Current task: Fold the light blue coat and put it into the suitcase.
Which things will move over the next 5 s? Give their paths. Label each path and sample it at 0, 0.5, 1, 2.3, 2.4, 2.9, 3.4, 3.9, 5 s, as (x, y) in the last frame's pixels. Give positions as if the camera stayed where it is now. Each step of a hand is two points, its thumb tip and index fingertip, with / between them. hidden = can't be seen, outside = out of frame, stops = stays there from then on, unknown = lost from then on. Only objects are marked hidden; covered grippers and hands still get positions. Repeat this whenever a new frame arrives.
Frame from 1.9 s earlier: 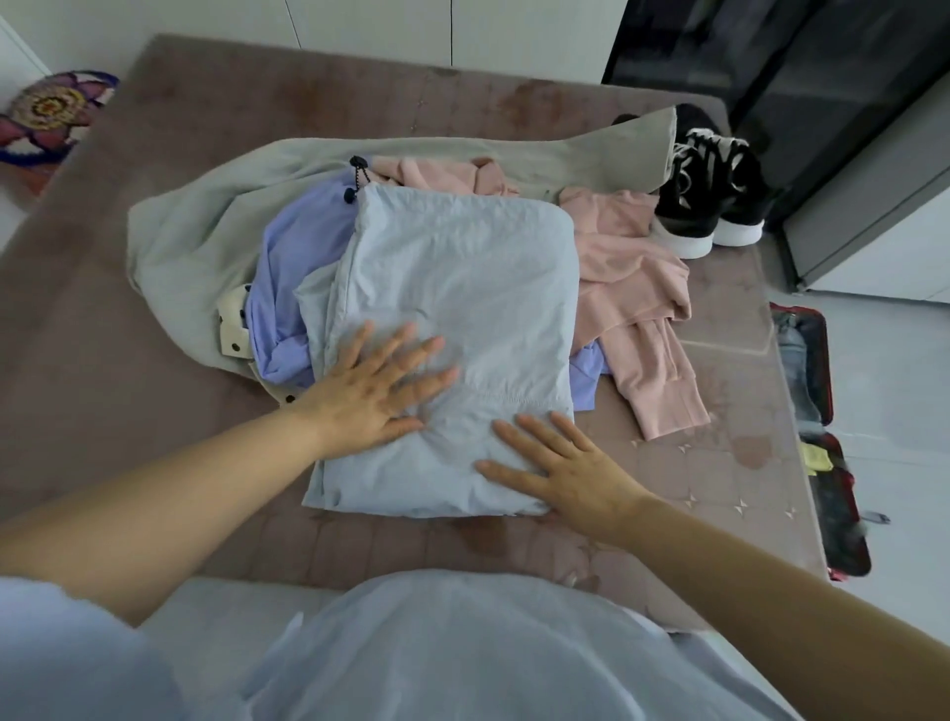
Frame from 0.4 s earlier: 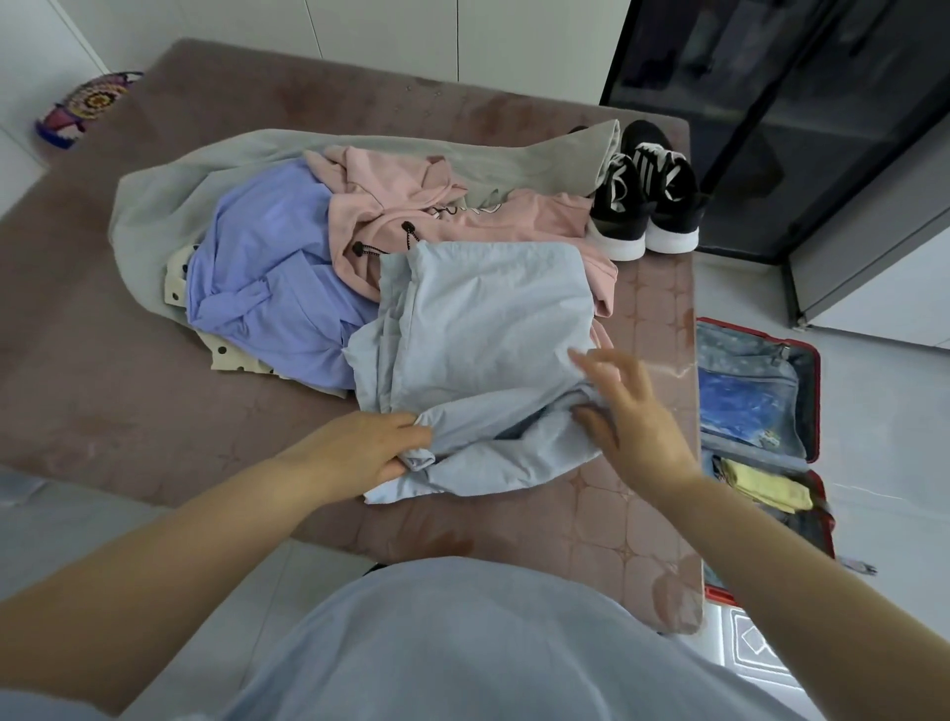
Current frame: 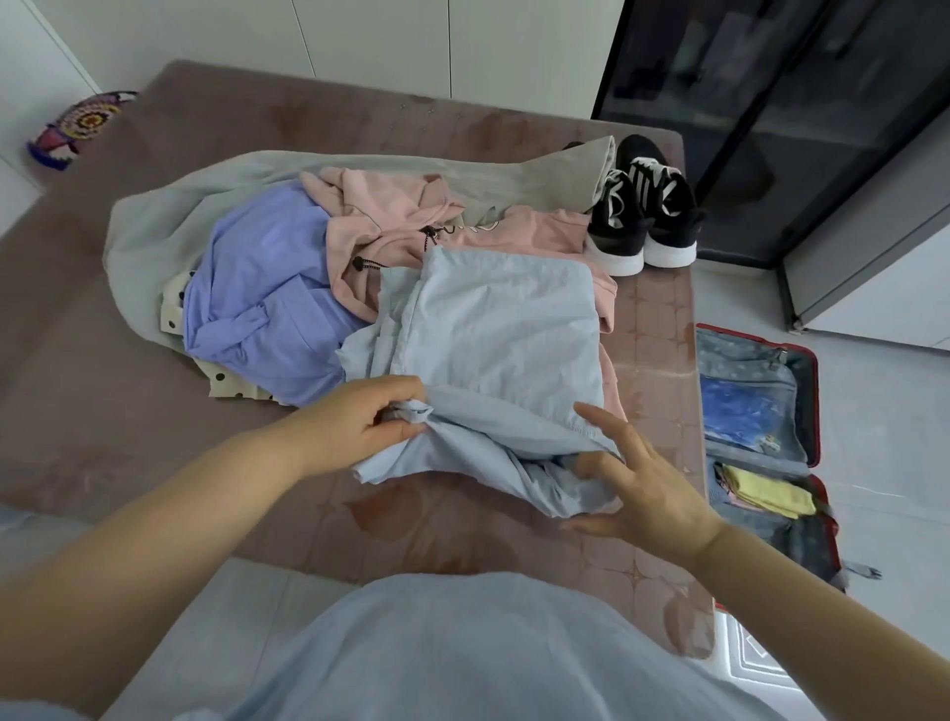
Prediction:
light blue coat: (490, 372) (488, 348) (494, 335) (499, 414) (504, 419) (598, 472) outside outside (837, 529)
left hand: (428, 424)/(414, 419) (429, 256)/(455, 272) (476, 334)/(457, 320) (409, 414)/(360, 437) (418, 411)/(380, 435) (528, 428)/(500, 433) (879, 487)/(859, 497) (905, 499)/(853, 512) (785, 528)/(748, 503)
right hand: (558, 517)/(571, 462) (623, 362)/(592, 357) (600, 302)/(596, 322) (551, 376)/(574, 368) (563, 389)/(617, 375) (677, 477)/(693, 505) outside outside (841, 565)/(830, 533)

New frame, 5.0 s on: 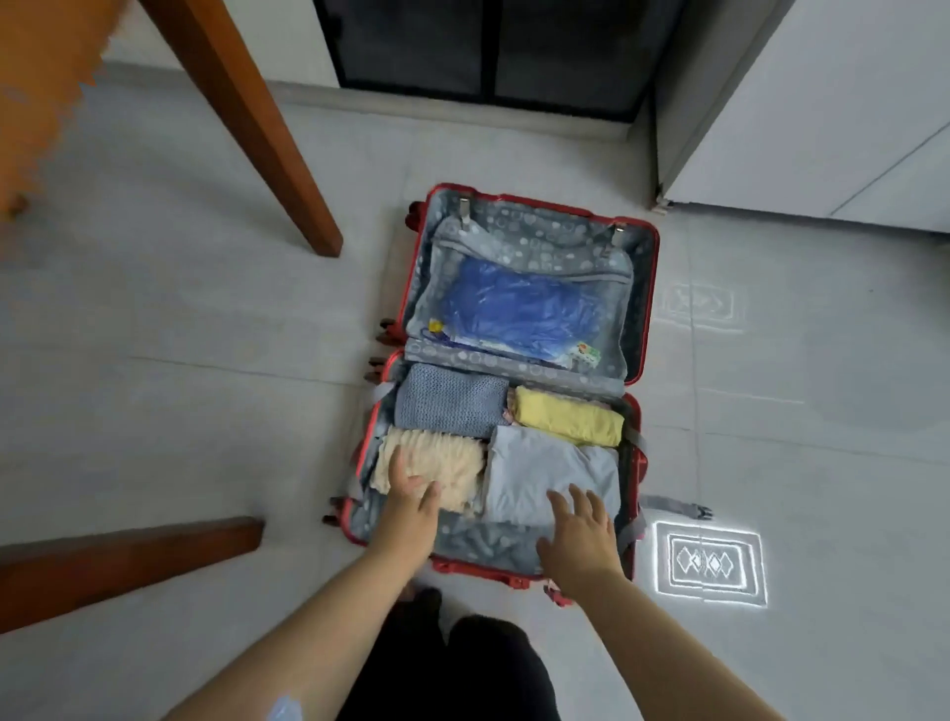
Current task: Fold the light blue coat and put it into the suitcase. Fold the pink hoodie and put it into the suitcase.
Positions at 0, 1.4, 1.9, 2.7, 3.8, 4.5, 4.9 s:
light blue coat: (549, 476) (296, 506) stops
right hand: (543, 531)/(550, 480) outside outside unknown

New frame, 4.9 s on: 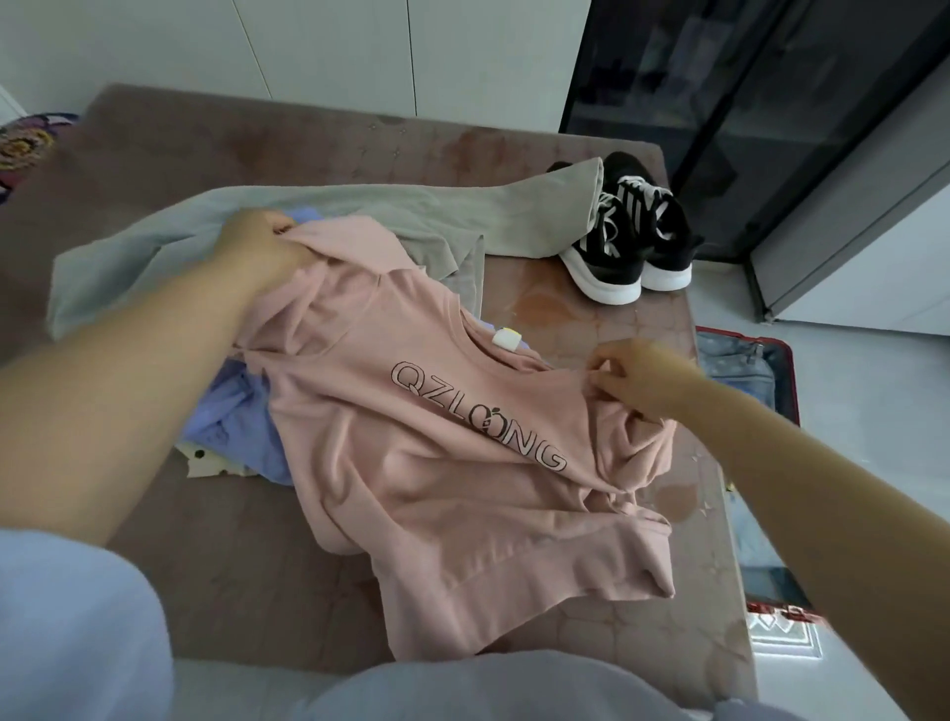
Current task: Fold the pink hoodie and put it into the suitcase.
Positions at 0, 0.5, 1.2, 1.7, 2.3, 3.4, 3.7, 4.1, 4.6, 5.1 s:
pink hoodie: (468, 461) (473, 425) (502, 435) (476, 436) (482, 363) (471, 402) (461, 416) (455, 418) (457, 401) (443, 417)
left hand: (320, 244)/(317, 239) (245, 238)/(190, 217) (480, 267)/(476, 230) (395, 255)/(390, 240) (314, 137)/(306, 115) (293, 510)/(291, 527) (264, 522)/(258, 551) (283, 468)/(235, 432) (240, 253)/(233, 249) (387, 383)/(407, 352)
right hand: (591, 373)/(588, 371) (640, 319)/(636, 301) (790, 322)/(784, 327) (650, 382)/(657, 364) (666, 224)/(665, 210) (650, 530)/(647, 494) (632, 550)/(655, 500) (620, 544)/(619, 478) (416, 421)/(409, 375) (360, 297)/(393, 250)

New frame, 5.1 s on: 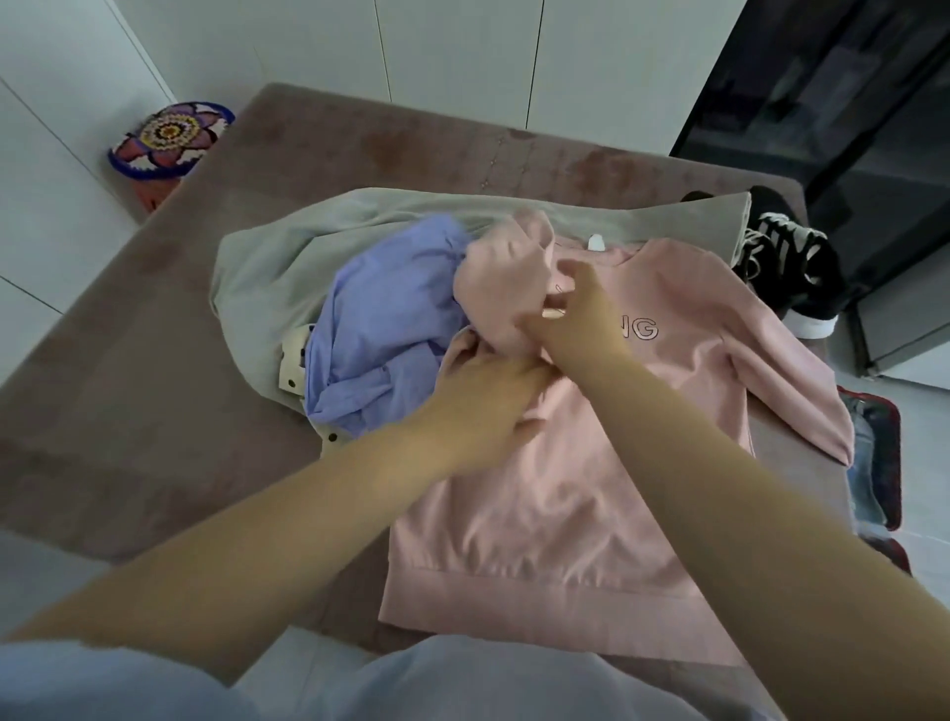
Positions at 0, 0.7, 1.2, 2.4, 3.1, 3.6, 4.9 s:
pink hoodie: (564, 439) (568, 439) (586, 445) (573, 429) (557, 435) (519, 437) (560, 418)
left hand: (538, 403)/(558, 374) (518, 268)/(491, 208) (547, 285)/(572, 260) (447, 195)/(439, 166) (425, 308)/(431, 314) (664, 407)/(703, 378) (762, 450)/(761, 435)
right hand: (517, 313)/(549, 269) (567, 335)/(589, 298) (741, 344)/(750, 325) (736, 334)/(736, 317) (832, 452)/(826, 454) (836, 446)/(829, 440) (859, 477)/(872, 476)

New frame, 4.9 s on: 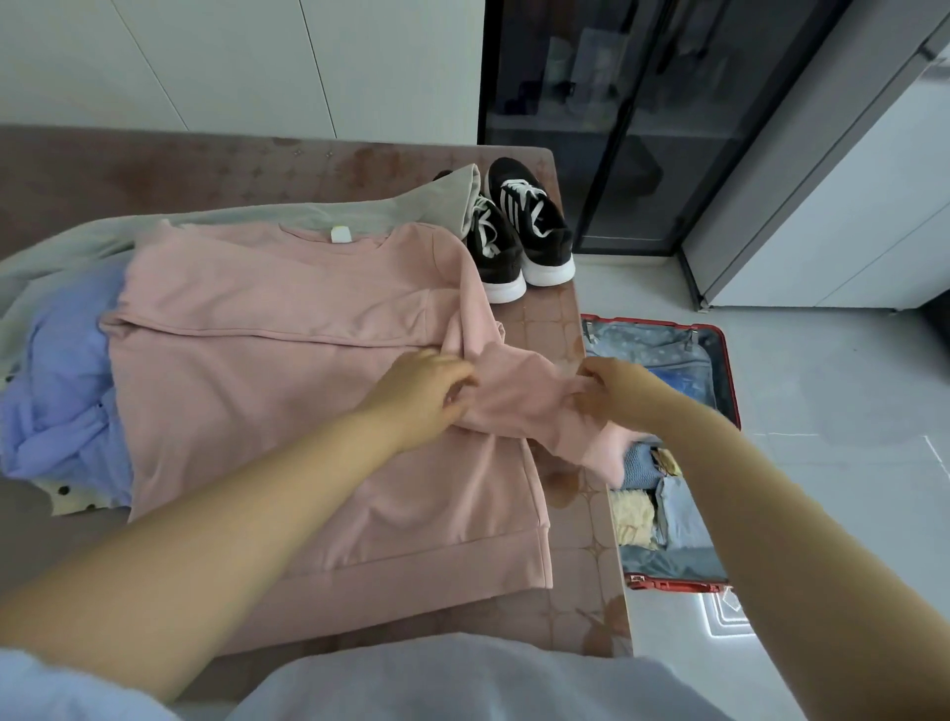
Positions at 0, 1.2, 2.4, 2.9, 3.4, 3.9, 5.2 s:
pink hoodie: (334, 409) (333, 415) (337, 405) (335, 411) (337, 404) (290, 387) (339, 512)
left hand: (474, 391)/(480, 379) (114, 322)/(131, 326) (180, 246)/(139, 214) (186, 261)/(122, 218) (173, 205)/(168, 222) (63, 242)/(49, 225) (144, 466)/(112, 410)
right hand: (576, 395)/(585, 391) (457, 310)/(440, 267) (443, 278)/(448, 269) (472, 312)/(474, 307) (443, 234)/(451, 211) (493, 301)/(474, 278) (501, 408)/(532, 373)

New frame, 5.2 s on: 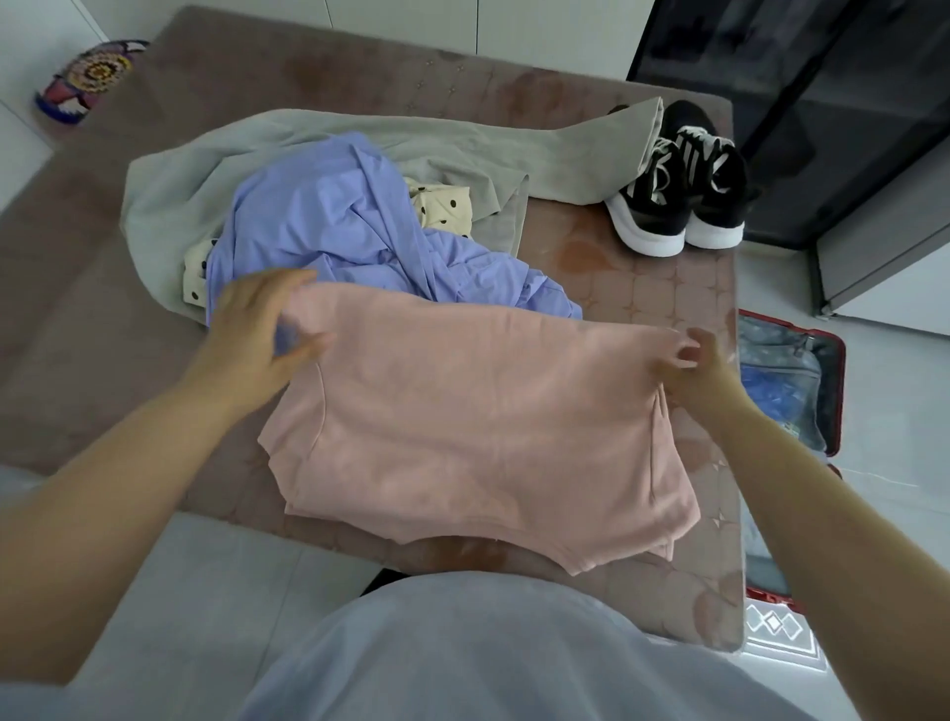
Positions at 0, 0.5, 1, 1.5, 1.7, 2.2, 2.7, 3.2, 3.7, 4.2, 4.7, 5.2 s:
pink hoodie: (482, 424) (507, 378) (491, 381) (480, 379) (501, 374) (599, 401) (600, 403) (599, 396) (598, 396) (635, 418) (629, 469) (607, 455)
left hand: (335, 339)/(312, 284) (343, 269)/(326, 255) (357, 270)/(332, 269) (341, 259)/(336, 255) (368, 204)/(402, 178) (628, 272)/(614, 248) (583, 285)/(576, 264) (542, 355)/(515, 305) (565, 286)/(557, 268) (560, 376)/(570, 363) (585, 466)/(557, 450) (565, 462)/(490, 400)
right hand: (648, 362)/(683, 334) (692, 308)/(717, 302) (353, 467)/(362, 447) (323, 467)/(321, 448) (421, 471)/(431, 463) (683, 480)/(694, 469) (692, 507)/(707, 473) (654, 397)/(661, 370) (633, 344)/(618, 288) (726, 393)/(702, 361) (659, 536)/(668, 461) (676, 463)/(716, 413)

